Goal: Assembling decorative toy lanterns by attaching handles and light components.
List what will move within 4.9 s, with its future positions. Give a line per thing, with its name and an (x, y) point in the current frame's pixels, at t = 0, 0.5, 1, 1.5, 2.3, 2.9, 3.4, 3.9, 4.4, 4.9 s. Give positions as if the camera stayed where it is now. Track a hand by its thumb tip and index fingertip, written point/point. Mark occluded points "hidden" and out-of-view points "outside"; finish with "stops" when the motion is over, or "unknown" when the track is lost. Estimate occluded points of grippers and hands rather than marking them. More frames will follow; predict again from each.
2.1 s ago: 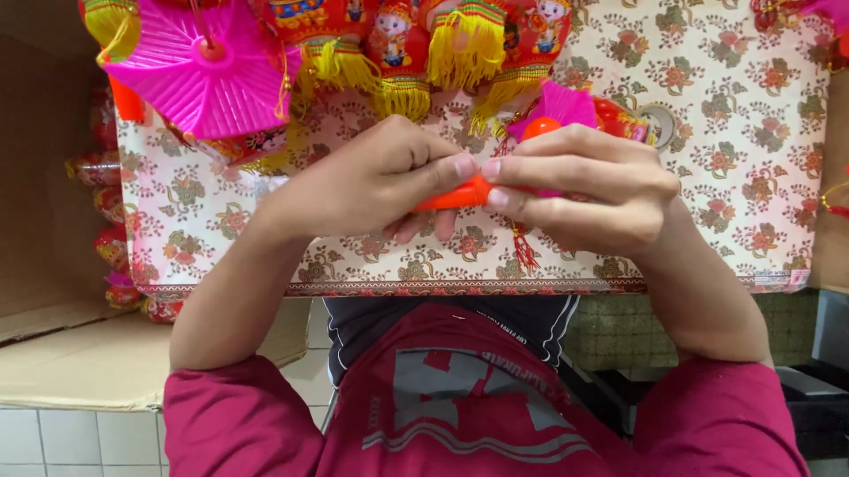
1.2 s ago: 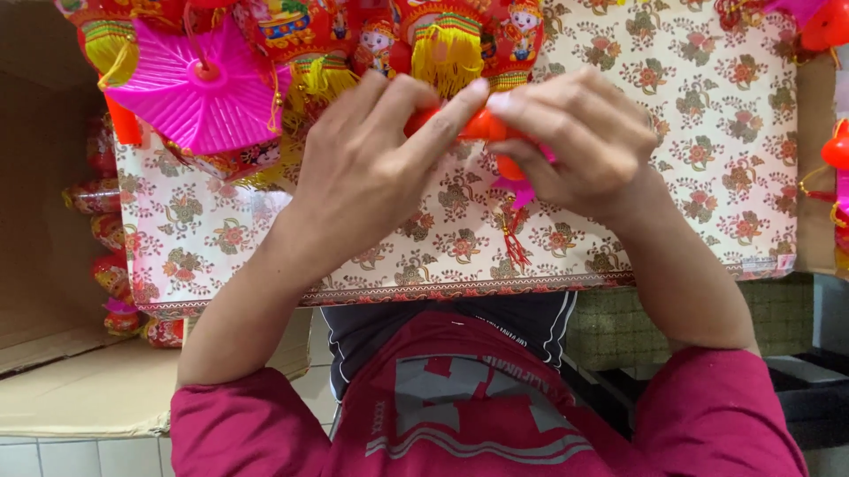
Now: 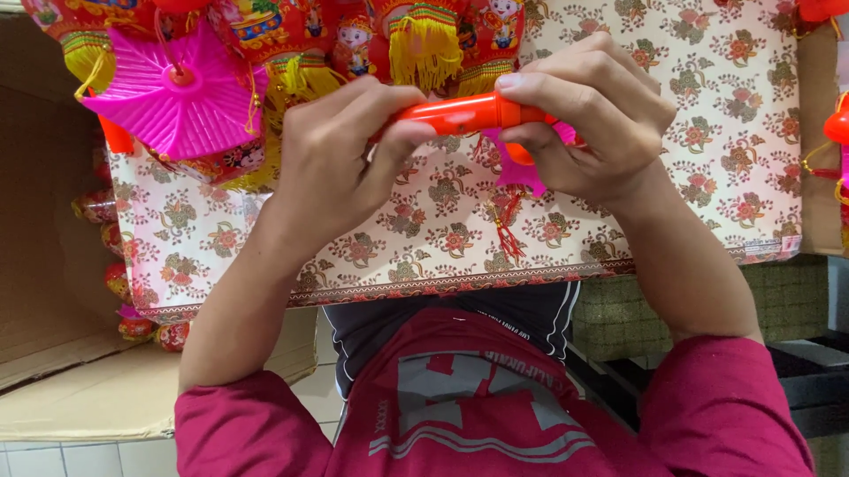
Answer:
orange lantern handle tube: (438, 118) (434, 122) (433, 108) (425, 86) (394, 94) (390, 91) (399, 87) (397, 95) (420, 113) (421, 129)
red lantern with pink roof: (544, 148) (544, 148) (544, 148) (583, 99) (550, 83) (548, 84) (555, 80) (556, 78) (563, 146) (521, 164)
orange handle cap: (515, 107) (494, 117) (512, 97) (455, 40) (405, 24) (399, 20) (415, 21) (419, 30) (474, 96) (498, 124)
left hand: (426, 125)/(425, 104) (464, 152)/(433, 93) (458, 121)/(428, 98) (431, 124)/(436, 77) (380, 106)/(398, 98) (361, 86)/(430, 70) (382, 95)/(438, 62) (389, 87)/(430, 59) (450, 121)/(421, 94) (458, 120)/(457, 112)
right hand: (501, 130)/(507, 83) (486, 132)/(486, 99) (516, 156)/(517, 49) (569, 174)/(554, 74) (615, 89)/(558, 35) (614, 85)/(558, 23) (639, 67)/outside (632, 73)/(553, 2) (570, 195)/(522, 86) (508, 137)/(497, 101)

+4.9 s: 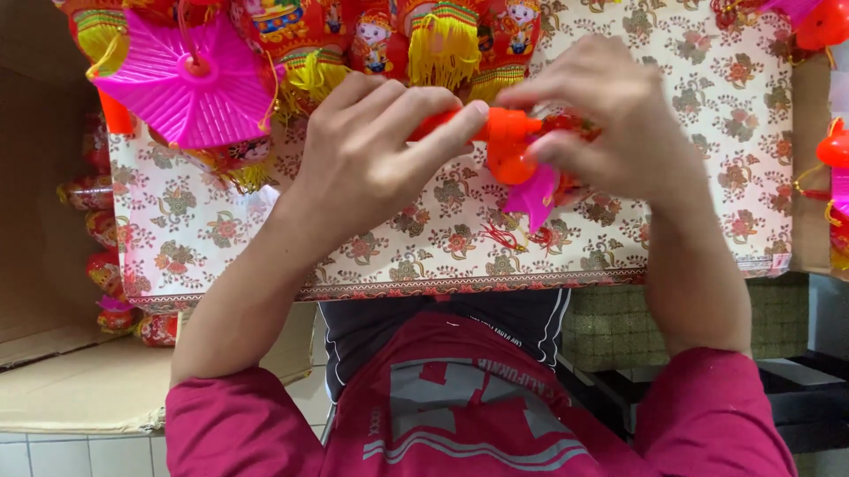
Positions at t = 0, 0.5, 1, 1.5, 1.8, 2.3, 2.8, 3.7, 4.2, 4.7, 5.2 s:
orange lantern handle tube: (438, 126) (461, 142) (467, 138) (469, 132) (439, 136) (439, 132) (458, 133) (453, 128) (457, 132) (426, 122) (441, 136)
orange handle cap: (515, 126) (511, 139) (515, 133) (521, 128) (520, 127) (523, 126) (529, 118) (436, 199) stops
small roll of tape: hidden hidden hidden hidden hidden hidden hidden hidden (615, 79) (463, 224) (471, 203)
blue and white battery: hidden hidden hidden hidden hidden hidden (501, 124) (496, 114) (499, 119) (470, 106) (484, 139)
left hand: (477, 119)/(478, 110) (489, 165)/(473, 113) (495, 167)/(467, 114) (487, 154)/(466, 108) (481, 148)/(467, 126) (492, 146)/(468, 115) (489, 161)/(467, 98) (485, 136)/(477, 112) (483, 143)/(479, 112) (459, 125)/(460, 95) (471, 154)/(473, 122)
right hand: (524, 139)/(512, 104) (500, 154)/(514, 125) (507, 148)/(516, 119) (511, 146)/(517, 111) (508, 145)/(515, 111) (511, 144)/(520, 109) (518, 131)/(523, 94) (610, 60)/(591, 44) (640, 55)/(639, 67) (471, 200)/(478, 195) (490, 162)/(500, 130)

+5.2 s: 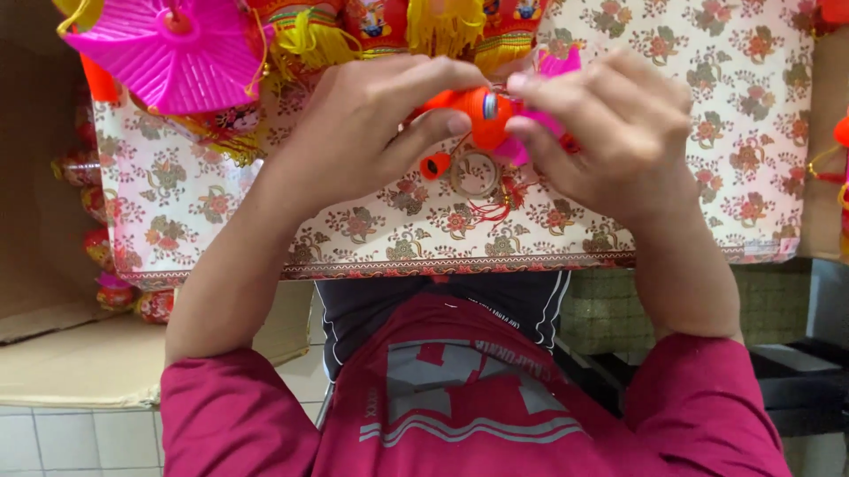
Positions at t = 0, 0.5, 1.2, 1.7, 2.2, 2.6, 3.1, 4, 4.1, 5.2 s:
orange lantern handle tube: (444, 102) (442, 56) (449, 98) (428, 93) (390, 56) (423, 73) (440, 147) (465, 108) (465, 106) (471, 121)
orange handle cap: (435, 166) (435, 166) (435, 166) (435, 166) (435, 166) (435, 166) (467, 142) (532, 94) (531, 93) (542, 106)
blue and white battery: (491, 105) (534, 131) (479, 180) stops
blue and white battery: hidden hidden hidden hidden (532, 131) (483, 174) stops
left hand: (477, 122)/(479, 88) (424, 79)/(449, 56) (485, 119)/(468, 72) (488, 110)/(493, 113) (431, 78)/(389, 30) (459, 81)/(428, 41) (441, 172)/(433, 118) (474, 114)/(499, 62) (485, 121)/(496, 64) (474, 89)/(456, 168)
right hand: (496, 132)/(508, 97) (536, 142)/(547, 123) (474, 206)/(495, 155) (474, 126)/(505, 132) (545, 121)/(545, 116) (476, 167)/(497, 179) (467, 165)/(496, 154) (529, 101)/(536, 84) (527, 101)/(536, 86) (559, 121)/(541, 122)

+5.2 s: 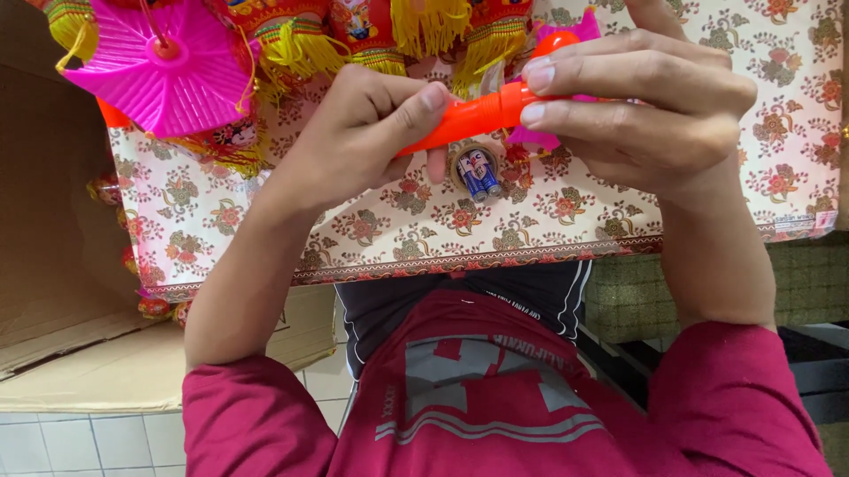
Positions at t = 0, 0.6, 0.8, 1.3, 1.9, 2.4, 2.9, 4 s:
orange lantern handle tube: (451, 123) (456, 107) (445, 103) (449, 94) (457, 97) (451, 97) (455, 95) (418, 70)
red lantern with pink roof: (564, 93) (564, 93) (564, 93) (564, 93) (564, 93) (564, 93) (564, 93) (647, 38)
orange handle cap: (520, 102) (521, 98) (525, 94) (536, 81) (538, 86) (530, 85) (527, 82) outside
left hand: (448, 91)/(443, 170) (480, 124)/(471, 72) (475, 142)/(423, 58) (469, 106)/(418, 71) (460, 100)/(436, 76) (460, 91)/(432, 78) (478, 113)/(454, 72) (477, 153)/(454, 72)
right hand: (539, 115)/(523, 118) (518, 120)/(525, 79) (526, 115)/(532, 75) (538, 92)/(546, 48) (542, 105)/(546, 55) (532, 98)/(541, 56) (534, 95)/(535, 56) (670, 92)/outside

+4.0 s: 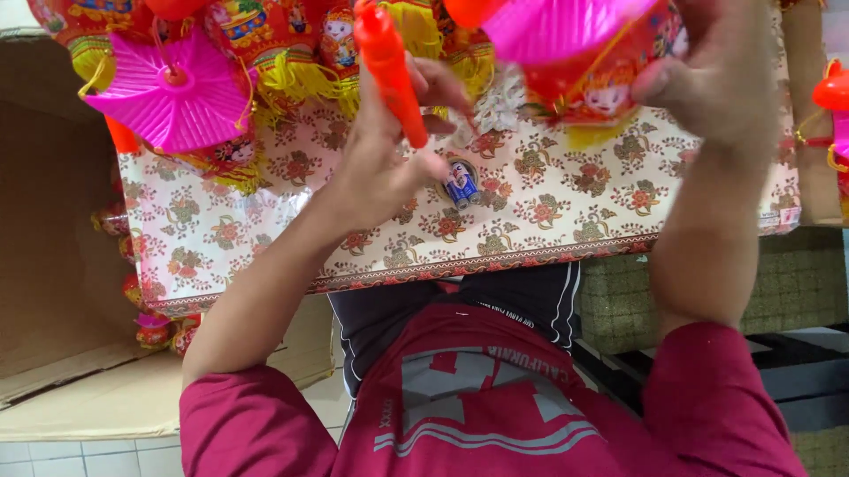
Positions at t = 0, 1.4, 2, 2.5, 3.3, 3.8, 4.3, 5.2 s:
orange lantern handle tube: (394, 82) (370, 65) (367, 69) (369, 78) (344, 103) (351, 93) (345, 89) (311, 68)
red lantern with pink roof: (590, 50) (458, 67) (445, 66) (453, 75) (445, 80) (443, 80) (427, 74) (398, 59)
orange handle cap: (371, 23) hidden hidden hidden (285, 42) (301, 26) (284, 24) (267, 22)
white wiping cloth: (496, 103) (544, 108) (509, 84) (543, 86) (531, 113) (503, 143) (481, 101) (447, 122)
left hand: (447, 150)/(427, 84) (437, 152)/(428, 56) (439, 132)/(407, 44) (424, 115)/(441, 39) (427, 149)/(429, 69) (430, 134)/(396, 40) (408, 113)/(390, 44) (364, 108)/(415, 80)
right hand: (620, 97)/outside (500, 180)/(527, 144) (502, 96)/(500, 94) (529, 42)/(556, 36) (514, 83)/(539, 54) (455, 139)/(481, 179) (504, 140)/(501, 58) (455, 200)/(458, 132)

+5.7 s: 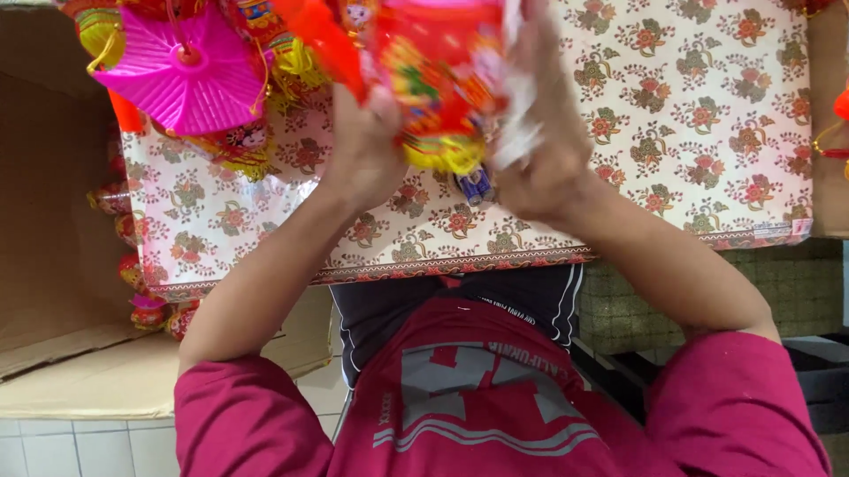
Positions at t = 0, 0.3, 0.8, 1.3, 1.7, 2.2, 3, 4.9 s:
orange lantern handle tube: (332, 50) (378, 78) (359, 92) (348, 94) (362, 89) (358, 83) (393, 85) outside
red lantern with pink roof: (440, 66) (486, 61) (458, 81) (442, 63) (468, 73) (462, 79) (494, 64) outside
orange handle cap: (308, 10) (316, 13) (316, 18) (314, 26) (312, 33) (306, 37) (345, 34) hidden
white wiping cloth: (517, 93) (565, 84) (579, 55) (529, 99) (583, 35) (566, 58) hidden (710, 66)
left hand: (390, 90)/(441, 64) (450, 113)/(447, 31) (437, 134)/(446, 70) (405, 127)/(418, 66) (413, 125)/(430, 57) (432, 98)/(415, 15) (415, 81)/(443, 31) outside
right hand: (490, 135)/(530, 50) (551, 87)/(578, 27) (502, 167)/(503, 87) (490, 199)/(538, 60) (547, 134)/(512, 76) (536, 79)/(523, 96) (516, 131)/outside outside

